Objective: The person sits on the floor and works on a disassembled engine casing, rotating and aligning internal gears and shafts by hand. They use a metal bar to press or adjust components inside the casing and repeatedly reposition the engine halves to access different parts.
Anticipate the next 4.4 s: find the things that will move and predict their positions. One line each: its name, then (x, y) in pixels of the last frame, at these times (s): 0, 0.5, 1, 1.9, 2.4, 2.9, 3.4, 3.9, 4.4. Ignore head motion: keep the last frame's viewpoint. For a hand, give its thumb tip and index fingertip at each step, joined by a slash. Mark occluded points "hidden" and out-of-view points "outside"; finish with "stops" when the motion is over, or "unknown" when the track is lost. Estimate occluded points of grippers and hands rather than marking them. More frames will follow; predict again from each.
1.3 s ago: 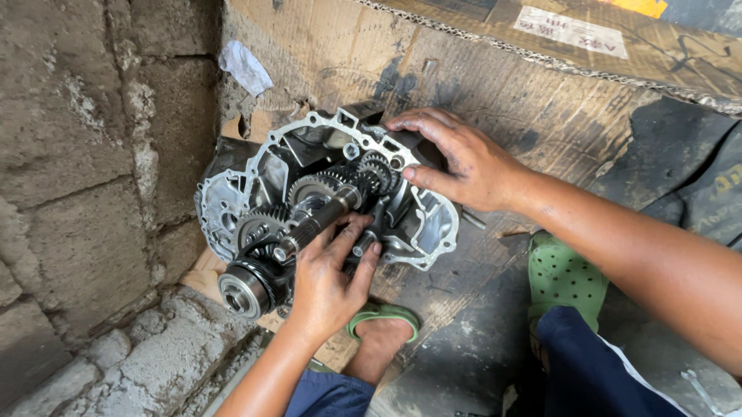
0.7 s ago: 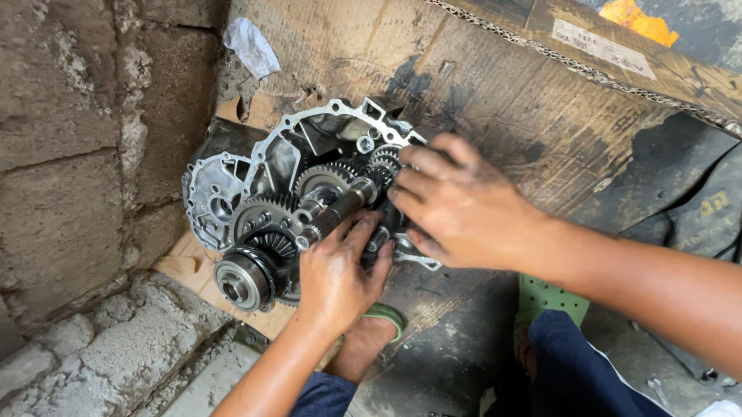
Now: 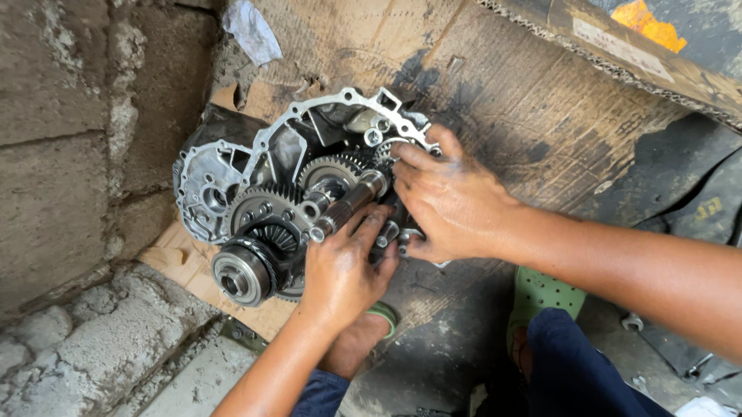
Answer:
gearbox casing half with gears and shafts: (336, 191) (339, 192) (352, 192) (351, 185) (344, 181) (343, 185) (339, 186) stops
small dark metal part: hidden hidden (598, 248) (671, 259) (670, 257) (682, 296) (718, 325) (720, 297) hidden
left hand: (391, 245)/(386, 208) (393, 234)/(387, 205) (383, 222)/(381, 191) (369, 235)/(367, 186) (374, 232)/(363, 181) (373, 226)/(371, 183) (377, 192)/(371, 186) (374, 206)/(368, 178) (322, 261)/(311, 238)
right hand: (417, 247)/(413, 183) (426, 203)/(419, 183) (582, 247)/(578, 237) (653, 255)/(652, 250) (650, 252)/(649, 249) (666, 292)/(671, 282) (700, 315)/(713, 306) (698, 280)/(708, 278) (441, 153)/(441, 109)

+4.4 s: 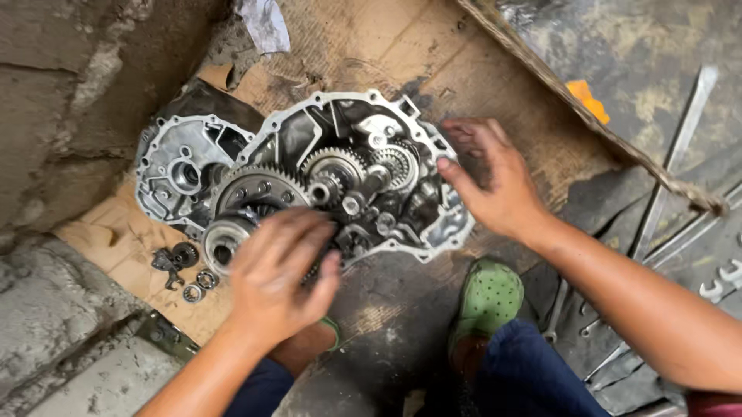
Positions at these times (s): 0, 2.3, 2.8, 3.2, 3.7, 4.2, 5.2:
gearbox casing half with gears and shafts: (342, 185) (395, 214) (404, 200) (410, 191) (447, 189) (496, 178) (530, 173)
right hand: (443, 168)/(448, 132) (454, 193)/(446, 185) unknown

